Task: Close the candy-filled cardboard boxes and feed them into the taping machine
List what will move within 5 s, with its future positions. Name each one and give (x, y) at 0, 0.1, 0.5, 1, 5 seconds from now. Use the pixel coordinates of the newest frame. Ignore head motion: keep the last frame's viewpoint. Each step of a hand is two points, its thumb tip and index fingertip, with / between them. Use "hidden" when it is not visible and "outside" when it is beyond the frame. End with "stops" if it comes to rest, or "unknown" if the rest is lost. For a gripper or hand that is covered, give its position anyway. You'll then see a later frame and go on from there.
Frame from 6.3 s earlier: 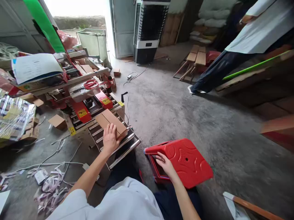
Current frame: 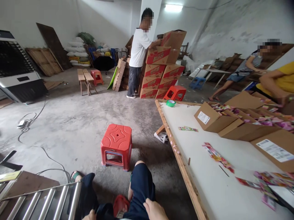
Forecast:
right hand: (145, 201)/(144, 204) (145, 200)/(144, 202) (147, 184)/(146, 178) (144, 183)/(145, 175) unknown

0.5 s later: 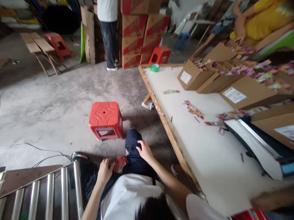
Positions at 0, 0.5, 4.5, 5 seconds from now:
left hand: (112, 164)/(112, 161) (116, 167)/(116, 163) outside outside

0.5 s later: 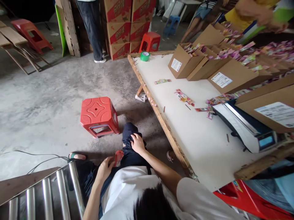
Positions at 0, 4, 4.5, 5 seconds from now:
left hand: (113, 162)/(114, 158) outside outside unknown

